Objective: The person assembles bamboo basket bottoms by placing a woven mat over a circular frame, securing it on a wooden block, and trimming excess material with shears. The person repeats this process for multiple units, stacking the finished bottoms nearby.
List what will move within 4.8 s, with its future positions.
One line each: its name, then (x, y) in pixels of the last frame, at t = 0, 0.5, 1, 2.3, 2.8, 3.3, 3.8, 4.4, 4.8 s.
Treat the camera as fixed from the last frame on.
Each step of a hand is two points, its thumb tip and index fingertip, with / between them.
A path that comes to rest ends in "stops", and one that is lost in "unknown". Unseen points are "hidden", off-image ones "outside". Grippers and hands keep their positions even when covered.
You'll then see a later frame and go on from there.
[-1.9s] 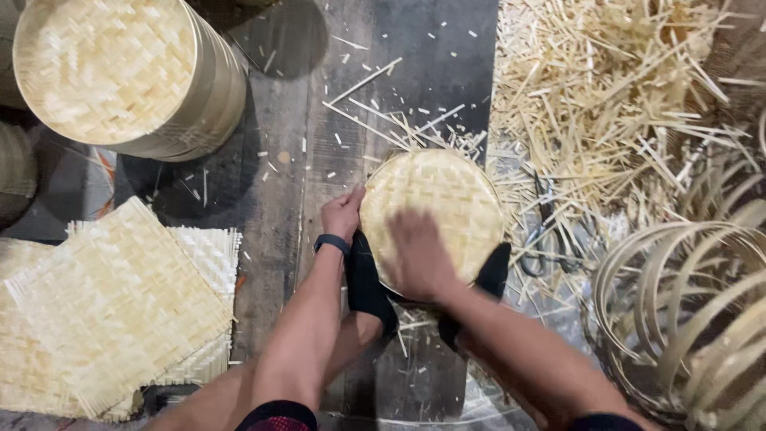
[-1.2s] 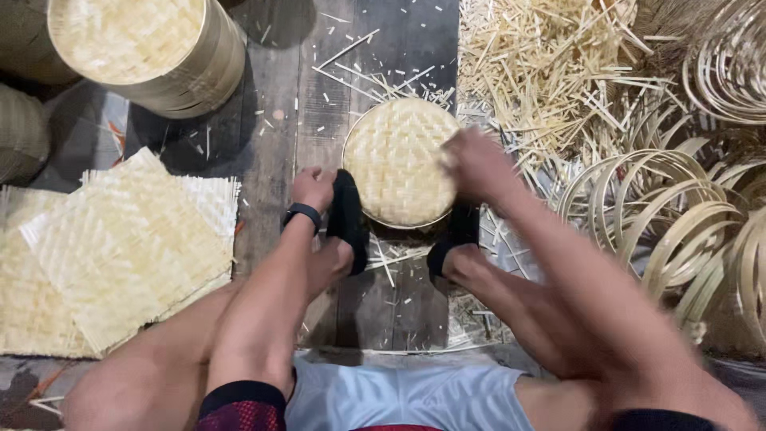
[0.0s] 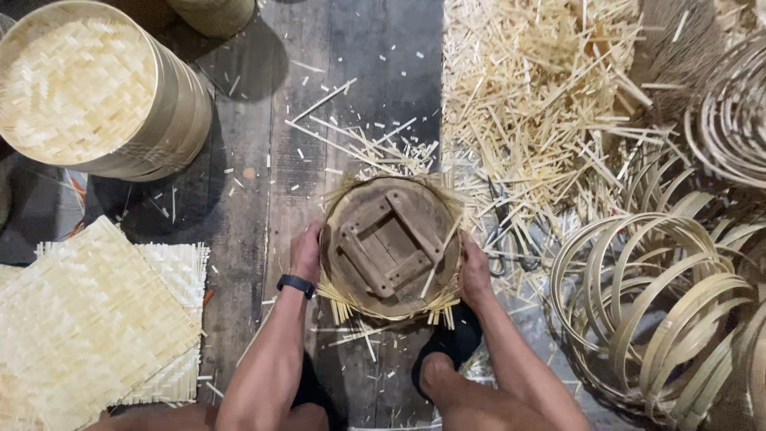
metal shears: (517, 223) (517, 223) (507, 232) (473, 240) (466, 229) (463, 229) (459, 228) (458, 232) (463, 247)
left hand: (321, 217)/(329, 229) (373, 259)/(341, 220) (405, 250)/(368, 219) (413, 283)/(422, 235) (397, 290)/(423, 255) (385, 296)/(421, 272) (417, 219)/(354, 227) (425, 246)/(371, 212) (428, 257)/(383, 213)
right hand: (467, 238)/(457, 232) (412, 249)/(421, 207) (504, 252)/(510, 248) (478, 262)/(495, 251) (472, 246)/(485, 227) (473, 245)/(487, 228) (456, 247)/(481, 220) (466, 251)/(476, 242) (459, 267)/(479, 248)

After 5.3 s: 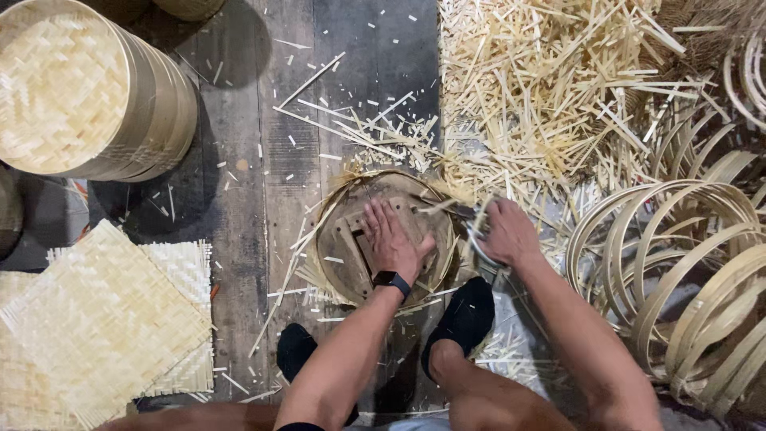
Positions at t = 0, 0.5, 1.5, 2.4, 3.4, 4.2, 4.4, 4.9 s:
round woven bamboo basket bottom: (387, 239) (387, 244) (384, 246) (387, 245) (389, 250) (385, 251) (387, 253) (390, 258)
round wooden block: (385, 239) (386, 244) (383, 246) (387, 245) (389, 249) (385, 251) (387, 254) (391, 258)
metal shears: (469, 214) (463, 211) (450, 207) (458, 215) (462, 215) (528, 178) (528, 197) (506, 216)
left hand: (432, 237)/(383, 199) (429, 261)/(400, 206) (432, 240)/(383, 219) (421, 282)/(403, 231) (383, 293)/(408, 256) (382, 297)/(388, 277) (402, 223)/(408, 220) (415, 203)/(413, 191)
right hand: (468, 228)/(489, 201) (465, 228)/(488, 210) (454, 220)/(477, 202) (460, 221)/(483, 198) (471, 221)/(478, 208) (536, 209)/(545, 200) (511, 233)/(551, 221) (448, 245)/(452, 248)

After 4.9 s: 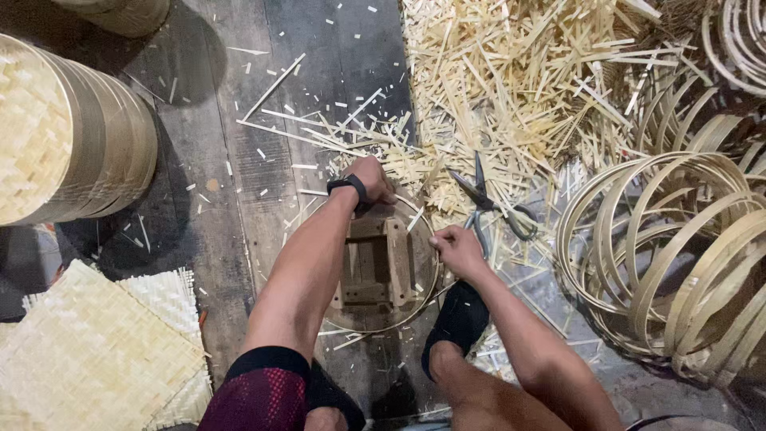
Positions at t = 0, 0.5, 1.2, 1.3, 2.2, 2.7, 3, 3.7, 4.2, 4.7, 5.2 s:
round woven bamboo basket bottom: (370, 262) (366, 256) (367, 259) (369, 256) (357, 241) (375, 226) (334, 203) (359, 222) (353, 208) outside outside
round wooden block: (371, 262) (365, 256) (363, 263) (365, 260) (354, 244) (382, 281) (431, 295) (433, 256) (378, 297) (356, 256) (337, 265)
left hand: (391, 202)/(388, 189) (324, 210)/(306, 220) (305, 262)/(307, 273) (308, 260)/(306, 272) (336, 282)/(337, 285) (336, 279)/(325, 244) (265, 218)/(269, 199) (308, 195)/(285, 180) (387, 286)/(391, 260) (62, 198)/(57, 178) (51, 199)/(56, 186)
right hand: (432, 240)/(436, 241) (431, 260)/(437, 255) (433, 263)/(436, 262) (435, 258)/(440, 256) (421, 241)/(435, 224) (403, 224)/(386, 207) (497, 243)/(452, 229) (454, 264)/(450, 252) (449, 266)/(447, 258) (458, 265)/(458, 256) (449, 263)/(449, 250)

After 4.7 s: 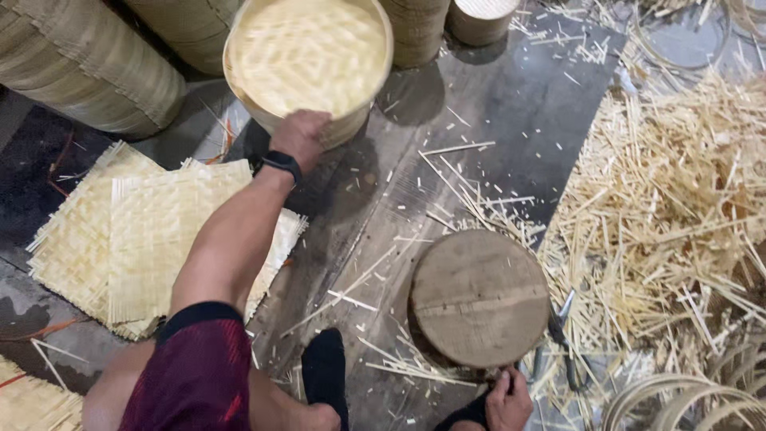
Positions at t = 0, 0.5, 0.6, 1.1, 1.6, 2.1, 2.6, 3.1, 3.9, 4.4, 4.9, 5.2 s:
round woven bamboo basket bottom: (309, 54) (280, 53) (275, 55) (300, 60) stops
round wooden block: (480, 298) (473, 293) (469, 293) (438, 268) (438, 268) (438, 268) (438, 268) (438, 268) (438, 268) hidden hidden hidden
square woven bamboo mat: (180, 243) (180, 243) (180, 243) (175, 235) (123, 229) (463, 272) (473, 259) (475, 270) (486, 277) (482, 274) (470, 280) (471, 289)
left hand: (321, 128)/(331, 116) (294, 121)/(301, 117) (287, 122)/(297, 116) (259, 250)/(211, 238) (192, 211)/(186, 220) (396, 324)/(415, 304) (402, 239)/(397, 235) (404, 254)/(400, 249) (423, 287)/(419, 289) (401, 258)/(386, 259) (396, 253)/(376, 229) (394, 249)/(367, 218)
right hand: (507, 371)/(509, 364) (504, 363)/(506, 353) (504, 363)/(504, 355) (451, 350)/(433, 357) (472, 349)/(458, 350) (539, 300)/(526, 291) (523, 283)/(526, 282) (510, 299)/(545, 291) (454, 313)/(468, 281) (513, 321)/(535, 297) outside outside

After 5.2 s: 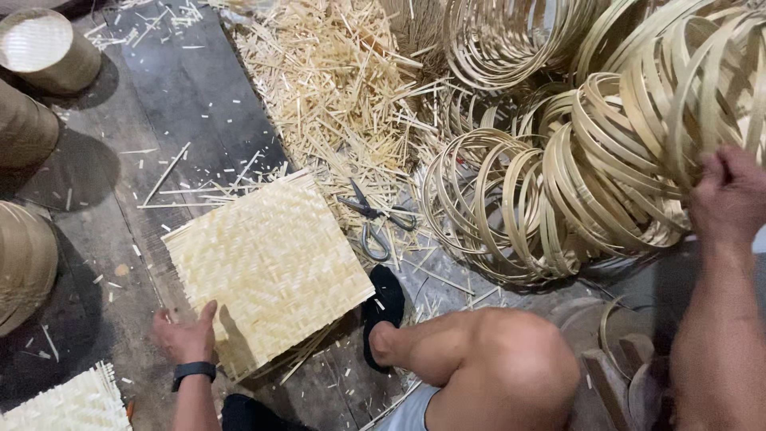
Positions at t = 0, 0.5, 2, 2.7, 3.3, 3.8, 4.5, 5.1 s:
thin bamboo hoop: (742, 96) (720, 78) (317, 281) (315, 283) (330, 299) (324, 277) (272, 213) (269, 225)
left hand: (212, 304)/(159, 311) (189, 296)/(142, 301) (211, 249)/(230, 290) (208, 272)/(233, 301) (229, 235)/(242, 272) (224, 248)/(242, 284) (154, 270)/(190, 285) (164, 279)/(190, 302)
right hand: (713, 171)/(713, 167) (723, 145)/(720, 148) (294, 197)/(337, 181) (300, 185)/(343, 172) (253, 235)/(320, 222) (315, 176)/(361, 195) (374, 154)/(358, 177) (370, 161)/(356, 194)

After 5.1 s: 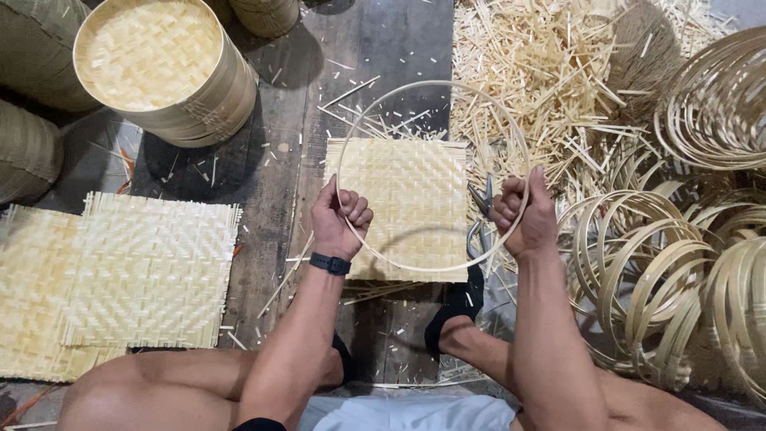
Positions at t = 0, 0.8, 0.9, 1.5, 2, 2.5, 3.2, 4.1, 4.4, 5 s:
thin bamboo hoop: (432, 176) (421, 177) (413, 172) (398, 204) (398, 208) (399, 213) (400, 216) (408, 215) (408, 216) (407, 207)
left hand: (331, 175)/(341, 202) (326, 175)/(338, 192) (321, 179)/(335, 176) (336, 211)/(329, 208) (336, 217)/(331, 212) (339, 220)/(333, 215) (337, 219)/(332, 216) (392, 153)/(392, 155) (395, 155)/(391, 155) (393, 156)/(387, 163)
right hand: (547, 166)/(517, 188) (521, 168)/(508, 182) (494, 178)/(493, 175) (461, 203)/(466, 197) (460, 205)/(464, 200) (461, 208)/(466, 204) (463, 214)/(464, 210) (383, 262)/(382, 246) (379, 256)/(380, 248) (416, 152)/(414, 156)

